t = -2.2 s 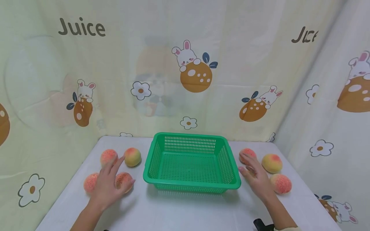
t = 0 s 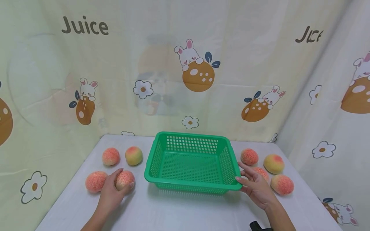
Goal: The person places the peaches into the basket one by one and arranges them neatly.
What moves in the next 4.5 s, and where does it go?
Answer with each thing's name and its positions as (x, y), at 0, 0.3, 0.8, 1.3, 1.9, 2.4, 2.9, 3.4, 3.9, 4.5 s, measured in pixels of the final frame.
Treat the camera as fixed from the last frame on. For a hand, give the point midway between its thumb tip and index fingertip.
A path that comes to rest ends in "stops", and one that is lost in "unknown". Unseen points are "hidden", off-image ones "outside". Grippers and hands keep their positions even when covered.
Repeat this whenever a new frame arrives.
pink-yellow peach: (125, 182) (125, 181) (125, 181) (127, 179) (129, 173) (137, 165) (146, 159) (155, 154) (164, 149) (173, 146)
left hand: (136, 173) (136, 173) (137, 174) (138, 171) (139, 164) (147, 158) (155, 152) (163, 147) (172, 142) (182, 139)

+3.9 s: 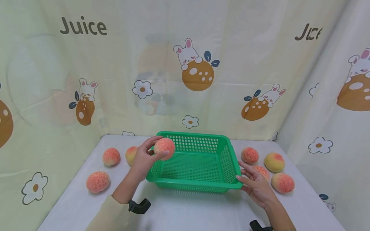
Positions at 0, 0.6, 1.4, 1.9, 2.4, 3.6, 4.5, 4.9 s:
pink-yellow peach: (164, 149) (174, 146) (189, 140) (197, 139) (203, 140) (211, 147) (214, 153) (214, 154)
left hand: (172, 142) (182, 139) (197, 135) (205, 134) (211, 135) (219, 144) (221, 148) (219, 148)

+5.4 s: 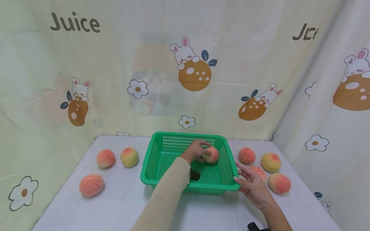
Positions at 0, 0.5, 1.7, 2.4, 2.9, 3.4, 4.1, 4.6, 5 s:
left hand: (216, 149) (214, 145) (220, 147) (210, 160) (194, 165) (172, 170) (138, 167) (119, 168) (108, 170)

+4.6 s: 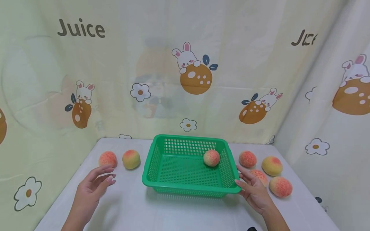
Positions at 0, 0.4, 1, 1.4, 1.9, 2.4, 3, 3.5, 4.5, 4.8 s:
oval pink peach: (94, 187) (94, 187) (94, 187) (94, 187) (94, 187) (93, 186) (94, 187) (94, 187) (107, 179) (110, 177)
left hand: (121, 169) (110, 171) (100, 169) (101, 172) (101, 178) (104, 179) (105, 178) (105, 180) (115, 173) (119, 170)

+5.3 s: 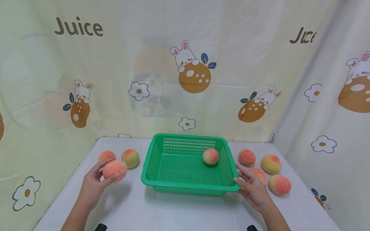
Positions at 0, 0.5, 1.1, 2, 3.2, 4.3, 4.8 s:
oval pink peach: (115, 171) (121, 166) (135, 157) (153, 150) (173, 140) (184, 144) (186, 151)
left hand: (124, 163) (131, 157) (144, 151) (161, 142) (180, 134) (191, 139) (194, 146)

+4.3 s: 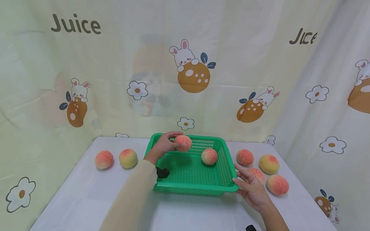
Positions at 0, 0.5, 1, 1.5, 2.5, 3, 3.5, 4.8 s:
oval pink peach: (183, 144) (185, 151) (186, 153) stops
left hand: (190, 139) (192, 146) (194, 148) (194, 150) (193, 150) (190, 148) (191, 144) (175, 151)

